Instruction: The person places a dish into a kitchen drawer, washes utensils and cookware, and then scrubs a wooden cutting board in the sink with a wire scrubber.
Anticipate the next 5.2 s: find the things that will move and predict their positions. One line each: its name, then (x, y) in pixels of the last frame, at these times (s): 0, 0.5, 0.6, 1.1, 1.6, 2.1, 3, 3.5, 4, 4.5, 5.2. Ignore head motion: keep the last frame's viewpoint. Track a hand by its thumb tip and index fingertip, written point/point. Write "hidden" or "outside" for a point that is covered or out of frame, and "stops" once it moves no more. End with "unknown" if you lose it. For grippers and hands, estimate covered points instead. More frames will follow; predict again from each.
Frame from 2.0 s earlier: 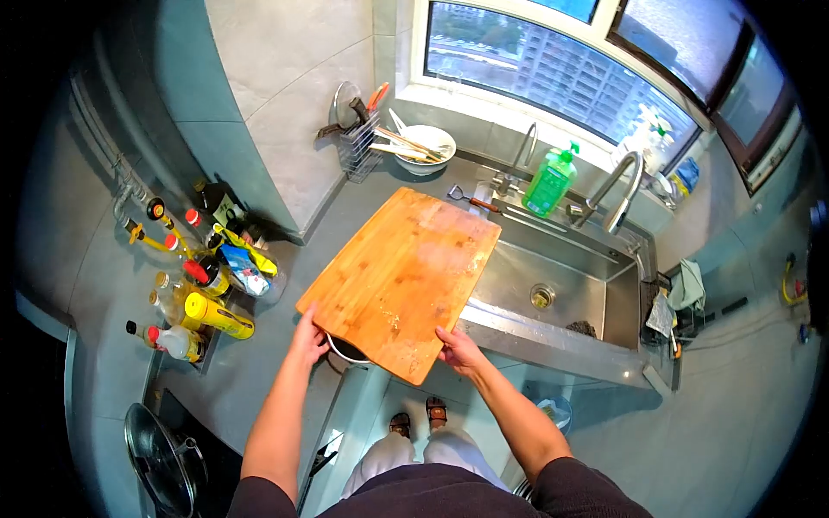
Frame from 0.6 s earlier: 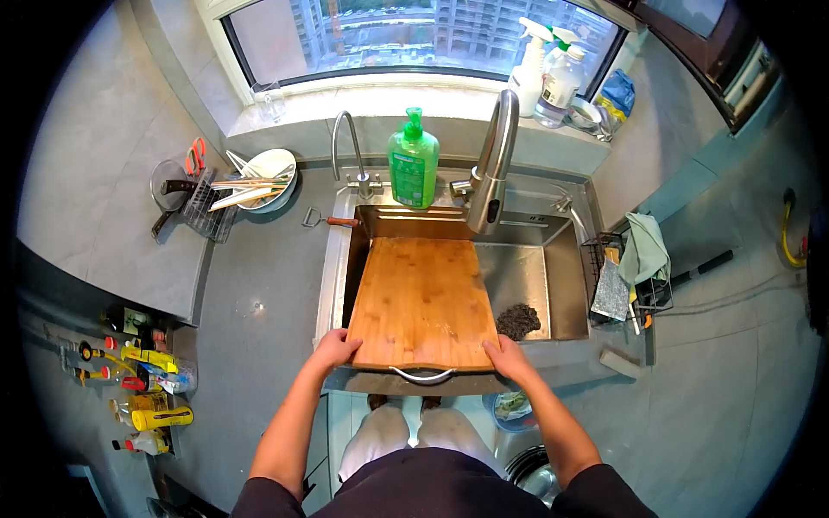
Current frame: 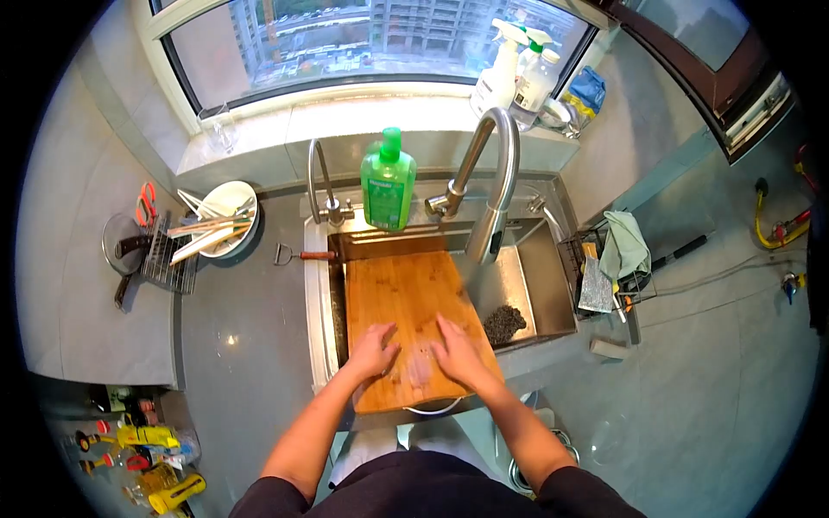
steel pull-out faucet spray head: (487, 237) (487, 237) (487, 237) (487, 237) (489, 241) (475, 284) (443, 291) (458, 286) (444, 272) (453, 292) (505, 291)
left hand: (395, 345)/(391, 325) (392, 283)/(392, 262) (393, 278)/(393, 257) (397, 280)/(400, 259) (483, 232)/(477, 208) (487, 229)/(480, 212) (374, 352)/(369, 332) (377, 360)/(371, 339) (378, 356)/(372, 338) (391, 360)/(384, 337) (475, 371)/(460, 337)
right hand: (434, 343)/(439, 316) (419, 238)/(448, 213) (423, 228)/(450, 204) (404, 292)/(410, 272) (472, 253)/(493, 221) (461, 306)/(474, 286) (427, 312)/(437, 290) (441, 306)/(453, 285) (426, 290)/(441, 272) (439, 315)/(447, 291) (484, 317)/(491, 293)

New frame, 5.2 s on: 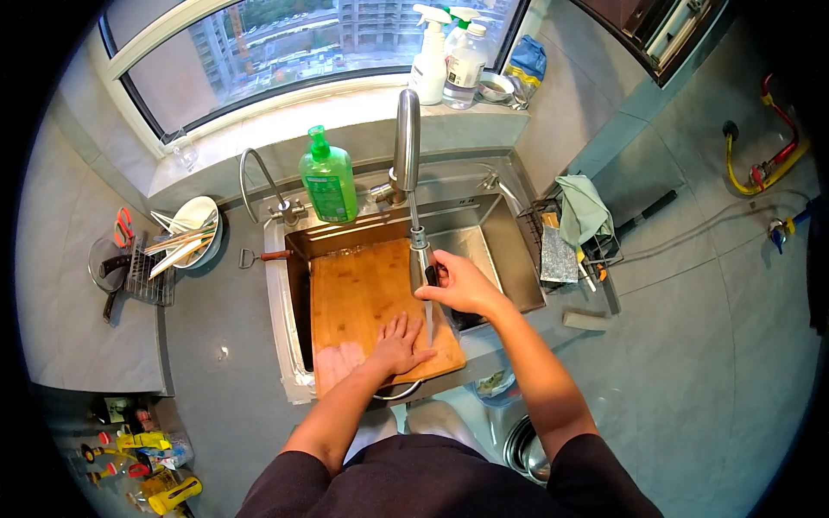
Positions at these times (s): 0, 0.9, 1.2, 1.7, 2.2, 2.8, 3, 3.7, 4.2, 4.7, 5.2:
steel wire scrubber: (477, 300) (477, 300) (477, 300) (477, 300) (477, 300) (477, 300) (477, 300) (477, 300) (477, 300) (474, 305) (426, 315)
steel pull-out faucet spray head: (422, 264) (404, 248) (397, 227) (445, 210) stops
left hand: (433, 353)/(417, 320) (399, 285)/(382, 252) (390, 268)/(379, 235) (353, 255)/(349, 224) (344, 250)/(342, 218) (348, 253)/(346, 224) (341, 257)/(339, 228) (353, 264)/(350, 236) (381, 314)/(380, 294) (375, 323)/(369, 303) (382, 354)/(358, 328)
right hand: (418, 294)/(427, 271) (407, 274)/(412, 243) (395, 249)/(401, 223) (351, 248)/(357, 216) (366, 187)/(364, 188) (359, 203)/(361, 197) (369, 207)/(371, 200) (384, 195)/(374, 192) (438, 300)/(441, 297) (458, 319)/(461, 316) (416, 341)/(410, 317)

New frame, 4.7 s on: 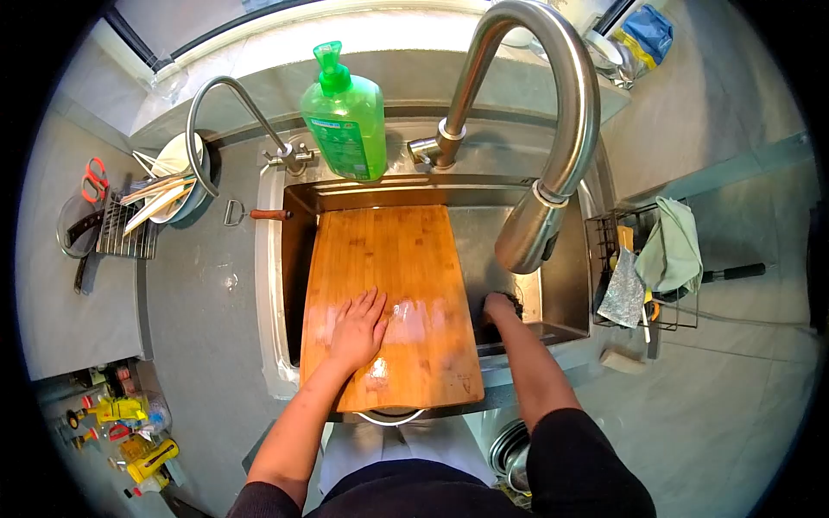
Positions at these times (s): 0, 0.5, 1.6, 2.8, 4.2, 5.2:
steel wire scrubber: (506, 306) (452, 341) (436, 365) (355, 305) (377, 236) (482, 282)
left hand: (384, 322)/(380, 294) (385, 372)/(360, 330) (322, 381)/(314, 351) (291, 372)/(274, 343) (356, 307)/(324, 277) (350, 304)/(309, 273)
right hand: (484, 316)/(488, 311) (431, 366)/(430, 333) (433, 378)/(432, 355) (342, 323)/(342, 296) (368, 246)/(356, 235) (457, 297)/(487, 272)

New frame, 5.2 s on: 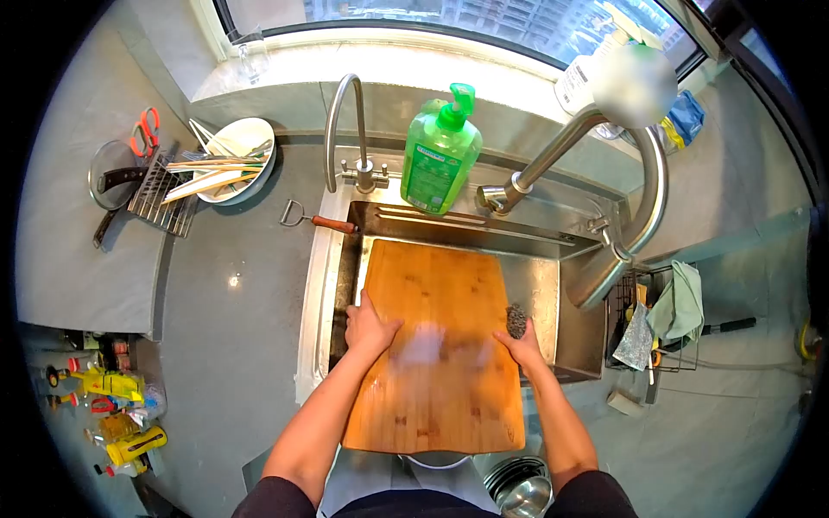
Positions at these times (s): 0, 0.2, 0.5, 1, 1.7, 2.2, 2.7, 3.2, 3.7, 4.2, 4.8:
wooden cutting board: (435, 346) (440, 351) (421, 368) (361, 361) stops
steel wire scrubber: (517, 321) (532, 332) (521, 347) (452, 346) (333, 290) (341, 303) (462, 210) (462, 155) (461, 160) (466, 235) (392, 272)
left hand: (399, 325)/(360, 289) (401, 345)/(353, 302) (376, 371)/(317, 327) (311, 376)/(257, 341) (319, 355)/(284, 315) (314, 353)/(285, 313) (417, 204)/(406, 179) (460, 93)/(450, 90) (461, 92)/(452, 86) (447, 164)/(411, 133) (337, 352)/(307, 311)
right hand: (494, 332)/(519, 313) (509, 345)/(533, 321) (495, 363)/(517, 334) (422, 362)/(453, 330) (308, 294)/(308, 276) (312, 305)/(318, 293) (506, 188)/(472, 177) (499, 133)/(460, 121) (500, 140)/(460, 125) (508, 216)/(476, 199) (398, 294)/(395, 263)

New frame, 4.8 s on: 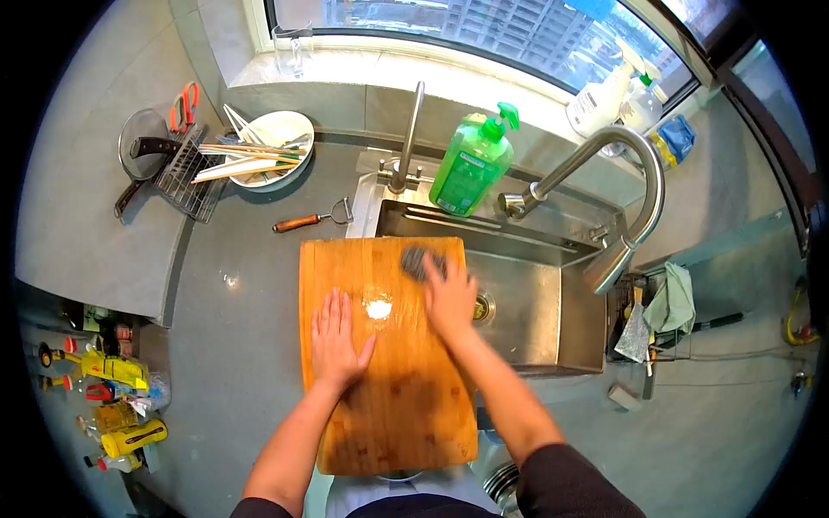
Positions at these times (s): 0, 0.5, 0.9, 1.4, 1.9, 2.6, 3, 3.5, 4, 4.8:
steel wire scrubber: (425, 264) (429, 274) (438, 249) (438, 245) (442, 277) (449, 251) (449, 256) (373, 259) (444, 251) (422, 263)
left hand: (370, 339)/(344, 298) (370, 337)/(342, 294) (372, 339)/(343, 296) (385, 320)/(355, 275) (384, 324)/(355, 274) (386, 324)/(357, 275) (383, 323)/(355, 274) (384, 324)/(353, 273) (384, 322)/(354, 271) (365, 319)/(347, 272)
right hand: (429, 286)/(429, 256) (440, 290)/(431, 265) (439, 274)/(442, 251) (434, 269)/(442, 257) (438, 289)/(450, 283) (441, 268)/(454, 263) (433, 273)/(456, 265) (386, 278)/(381, 253) (454, 268)/(448, 246) (425, 281)/(421, 259)

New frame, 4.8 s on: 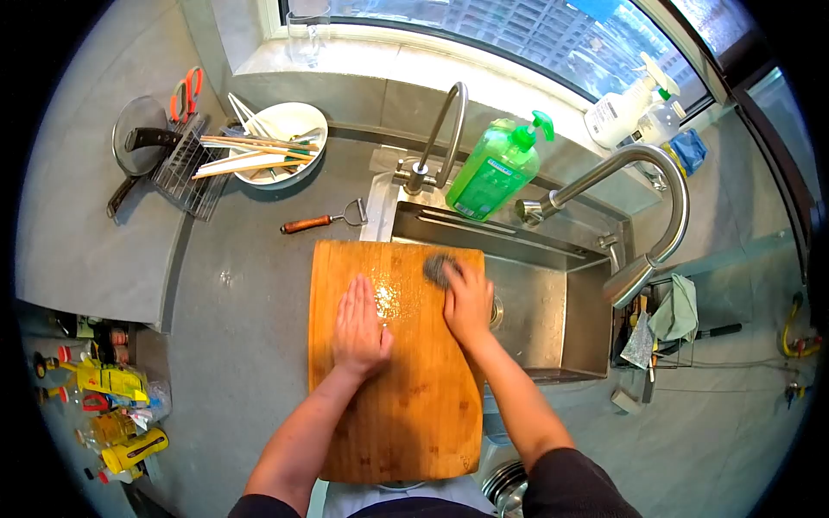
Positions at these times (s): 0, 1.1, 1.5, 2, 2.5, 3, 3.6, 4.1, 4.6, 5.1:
steel wire scrubber: (442, 271) (402, 254) (421, 253) (454, 267) (439, 278) (433, 349) (427, 338) (366, 253) (342, 357) (362, 462)
left hand: (382, 329)/(364, 279) (364, 342)/(334, 299) (364, 343)/(334, 298) (367, 344)/(336, 300) (366, 342)/(337, 299) (366, 342)/(339, 301) (349, 378)/(327, 345) (332, 406)/(304, 379) (316, 421)/(286, 394) (295, 441)/(273, 414)
right hand: (444, 289)/(441, 266) (408, 265)/(395, 248) (429, 268)/(421, 251) (444, 277)/(448, 258) (429, 286)/(424, 269) (442, 361)/(433, 347) (423, 348)/(411, 334) (353, 266)/(340, 252) (328, 366)/(312, 353) (356, 473)/(338, 467)

